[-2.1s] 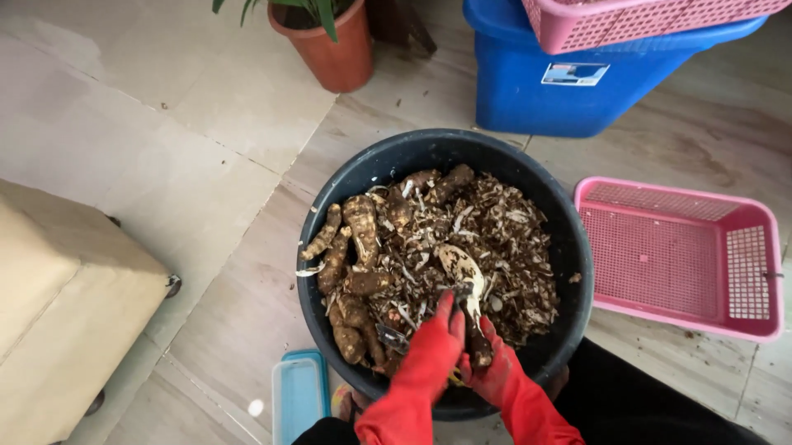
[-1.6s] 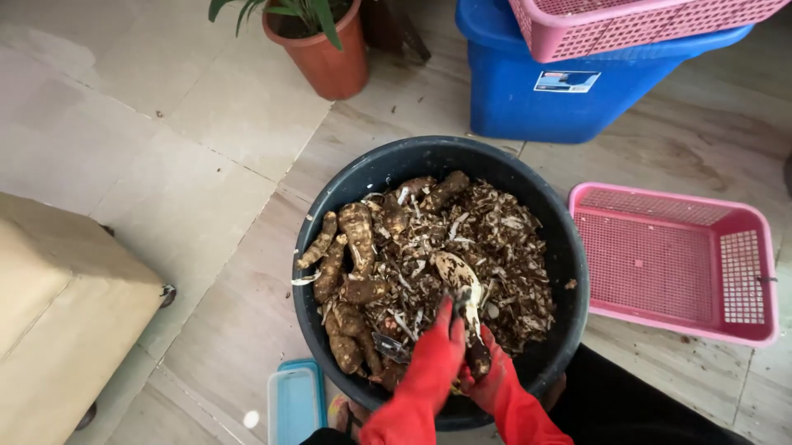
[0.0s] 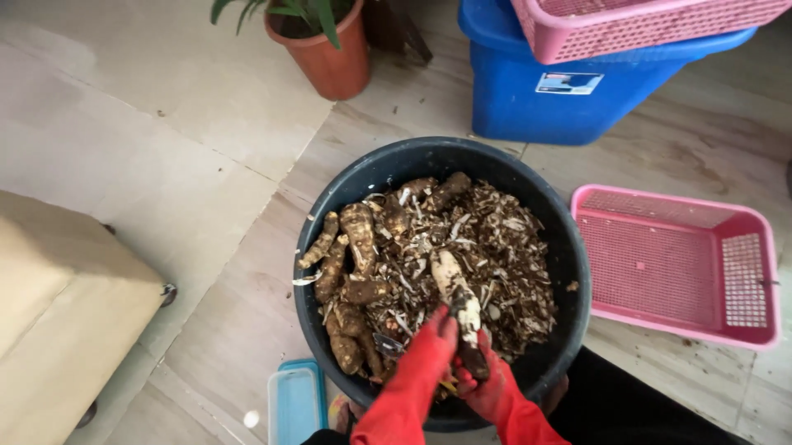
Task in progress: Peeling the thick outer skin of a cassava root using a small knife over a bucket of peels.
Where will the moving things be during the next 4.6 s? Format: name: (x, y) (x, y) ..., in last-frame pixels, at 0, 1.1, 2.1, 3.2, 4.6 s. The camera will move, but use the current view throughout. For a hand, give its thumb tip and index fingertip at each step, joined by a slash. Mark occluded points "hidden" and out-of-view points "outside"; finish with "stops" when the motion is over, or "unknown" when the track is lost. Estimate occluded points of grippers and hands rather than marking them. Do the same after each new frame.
small black peeling knife: (453, 310) (463, 340) (444, 318) (437, 313) (447, 325)
left hand: (454, 319)/(446, 307) (466, 354)/(457, 329) (452, 328)/(431, 305) (444, 323)/(427, 306) (454, 336)/(441, 314)
right hand: (482, 333)/(462, 353) (464, 376)/(490, 332) (455, 374)/(480, 329) (474, 328)/(470, 333) (482, 343)/(474, 343)

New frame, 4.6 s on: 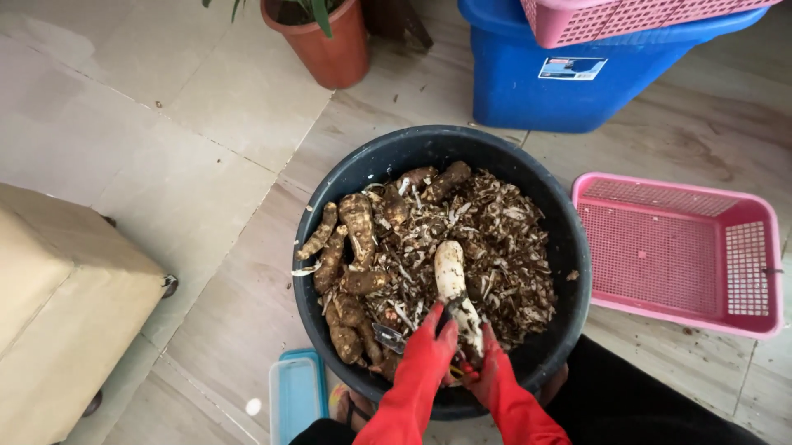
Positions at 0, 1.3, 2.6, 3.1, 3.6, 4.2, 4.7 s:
long peeled cassava root: (458, 303) (463, 303) (465, 302) (468, 297) (475, 297) (471, 300) (468, 290)
small black peeling knife: (447, 315) (470, 343) (478, 363) (469, 356) (478, 359) (466, 357) (466, 348)
left hand: (454, 326)/(440, 305) (474, 356)/(457, 326) (478, 375)/(464, 341) (470, 370)/(454, 336) (472, 378)/(461, 349) (458, 368)/(455, 350) (469, 363)/(453, 334)
right hand: (482, 333)/(474, 334) (464, 374)/(486, 326) (494, 329)/(478, 322) (483, 324)/(474, 318) (487, 312)/(462, 311) (483, 311)/(470, 312) (468, 336)/(470, 316)

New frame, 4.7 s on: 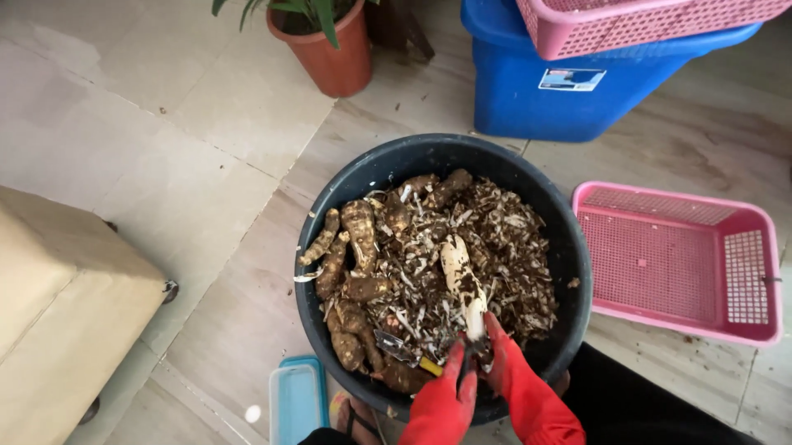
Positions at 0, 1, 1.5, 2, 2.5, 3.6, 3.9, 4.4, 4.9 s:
long peeled cassava root: (469, 299) (459, 304) (459, 305) (459, 304) (457, 305) (454, 306) (460, 317) stops
small black peeling knife: (468, 357) (457, 302) (452, 316) (444, 331) (453, 320) (451, 324) (441, 269) (451, 277) (429, 313)
left hand: (471, 372)/(455, 343) (462, 317)/(449, 295) (452, 327)/(448, 309) (443, 343)/(441, 323) (452, 334)/(448, 310) (466, 325)/(461, 304) (447, 277)/(428, 256) (459, 288)/(440, 265) (439, 322)/(424, 323)
right hand: (470, 345)/(472, 326) (449, 361)/(456, 346) (448, 353)/(449, 352) (453, 349)/(450, 358) (447, 358)/(448, 357) (439, 377)/(462, 354) (443, 381)/(479, 347) (442, 387)/(475, 349) (446, 383)/(472, 346)

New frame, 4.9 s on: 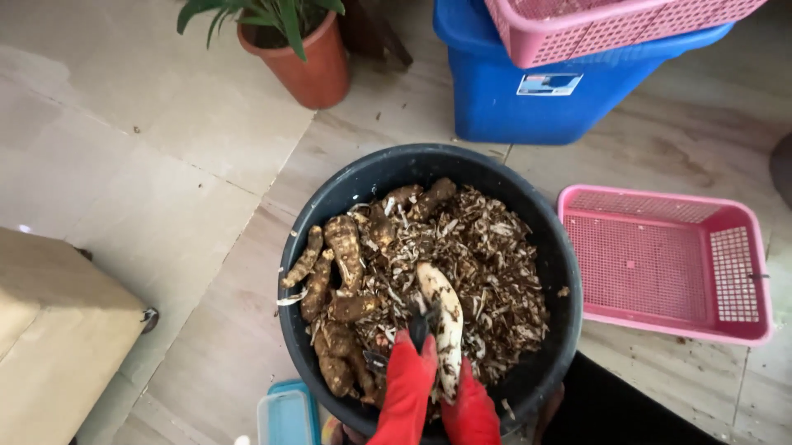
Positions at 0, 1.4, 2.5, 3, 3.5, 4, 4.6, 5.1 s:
long peeled cassava root: (449, 329) (453, 361) (476, 326) (471, 327) (493, 324) (495, 320) (529, 297) (527, 280)
small black peeling knife: (420, 328) (405, 344) (361, 290) (398, 318) (377, 300) (378, 309) (393, 311) (379, 302)
left hand: (430, 337)/(415, 338) (404, 367)/(404, 328) (339, 241)/(342, 284) (387, 261)/(384, 307) (356, 259)/(366, 294) (353, 262)/(361, 300) (375, 276)/(380, 304) (358, 269)/(359, 303)
right hand: (440, 398)/(465, 358) (444, 342)/(434, 325) (451, 365)/(438, 288) (447, 360)/(432, 277) (455, 349)/(430, 277) (457, 348)/(431, 275) (476, 344)/(438, 279) (479, 338)/(436, 279)

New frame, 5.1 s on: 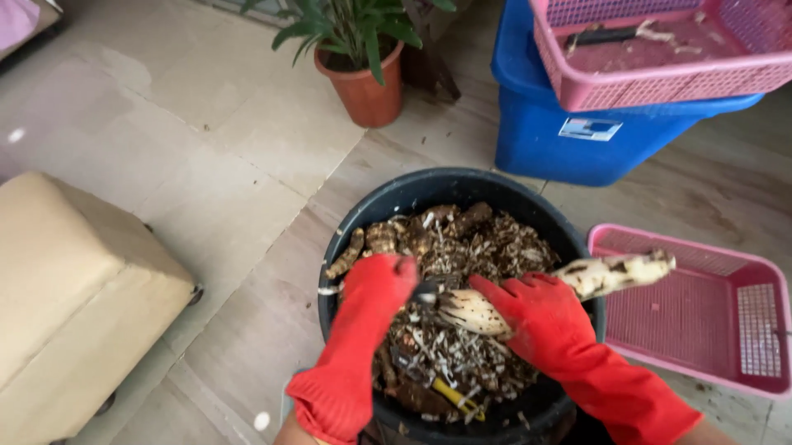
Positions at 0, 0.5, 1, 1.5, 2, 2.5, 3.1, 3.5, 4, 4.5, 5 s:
long peeled cassava root: (557, 289) (554, 299) (547, 301) (553, 291) (518, 311) (510, 333) (505, 341) (513, 341) (505, 341) (511, 340) (516, 340)
small black peeling knife: (423, 292) (400, 290) (437, 303) (423, 291) (403, 274) (448, 285) (444, 280) (413, 257) (467, 303) (481, 322) (417, 265)
left hand: (409, 260)/(406, 290) (387, 251)/(378, 287) (427, 265)/(426, 297) (410, 259)/(409, 286) (388, 238)/(382, 274) (442, 241)/(433, 276) (435, 241)/(434, 276) (392, 218)/(381, 243) (460, 278)/(458, 299) (475, 280)/(464, 314) (395, 228)/(379, 258)
right hand: (506, 338)/(475, 278) (512, 336)/(475, 279) (500, 339)/(469, 277) (503, 330)/(471, 276) (500, 336)/(480, 267) (480, 336)/(461, 277) (482, 330)/(464, 287) (502, 276)/(468, 310) (497, 267)/(465, 308) (496, 268)/(460, 304) (499, 274)/(471, 320)

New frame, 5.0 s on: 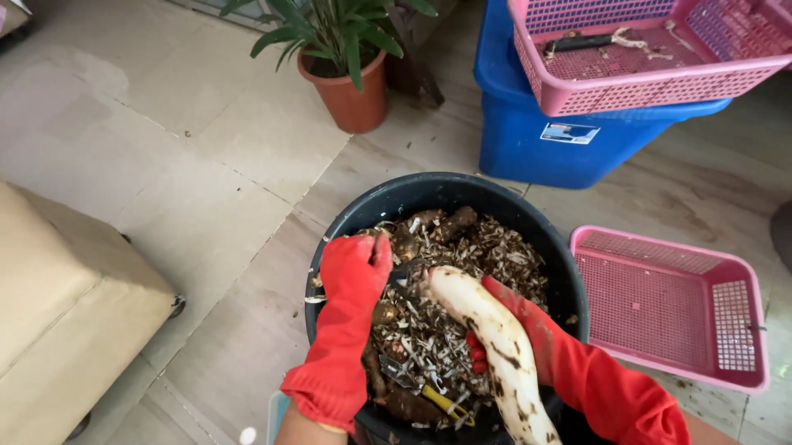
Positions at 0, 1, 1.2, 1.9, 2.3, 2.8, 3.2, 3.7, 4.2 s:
long peeled cassava root: (505, 346) (499, 346) (481, 362) (496, 344) (492, 352) (499, 344) (512, 338) (522, 337) (502, 310)
small black peeling knife: (406, 272) (435, 297) (429, 291) (434, 296) (425, 300) (409, 282) (385, 273) (444, 309) (455, 270)
left hand: (383, 235)/(367, 265) (449, 269)/(450, 280) (437, 258)/(439, 274) (429, 255)/(435, 278) (429, 272)/(421, 275) (383, 257)/(400, 253) (370, 228)/(359, 263) (431, 250)/(413, 284) (454, 280)/(444, 257)
right hand: (487, 279)/(460, 326) (479, 291)/(445, 318) (477, 309)/(441, 309) (485, 286)/(451, 312) (478, 302)/(450, 308) (487, 294)/(457, 318) (496, 293)/(458, 326) (502, 286)/(480, 329) (503, 266)/(467, 286)

